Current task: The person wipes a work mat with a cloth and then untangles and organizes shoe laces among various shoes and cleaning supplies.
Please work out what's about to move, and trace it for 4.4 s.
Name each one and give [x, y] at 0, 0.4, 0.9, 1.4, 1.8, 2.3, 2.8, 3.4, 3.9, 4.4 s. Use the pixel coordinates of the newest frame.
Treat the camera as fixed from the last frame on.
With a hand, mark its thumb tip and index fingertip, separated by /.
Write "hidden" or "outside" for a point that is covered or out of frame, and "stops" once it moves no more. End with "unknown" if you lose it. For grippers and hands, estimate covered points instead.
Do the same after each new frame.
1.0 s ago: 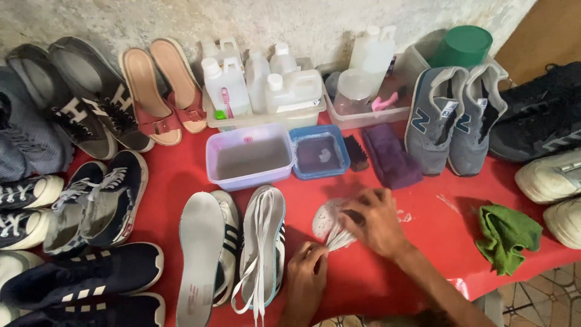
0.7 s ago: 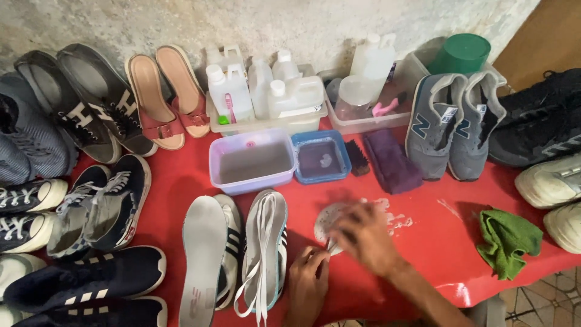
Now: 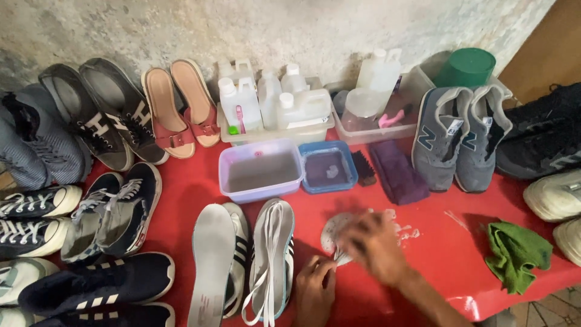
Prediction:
small scrub brush: [357, 235] [361, 232] [351, 236] [369, 239] [380, 236] [390, 235] [357, 242] [370, 228] [360, 236] [354, 233]
right hand: [339, 244]/[340, 237] [339, 241]/[342, 232] [337, 240]/[337, 238] [350, 249]/[351, 243] [361, 238]/[362, 232] [370, 235]/[372, 227] [346, 245]/[345, 246] [350, 231]/[355, 224] [343, 237]/[347, 235] [335, 240]/[337, 237]

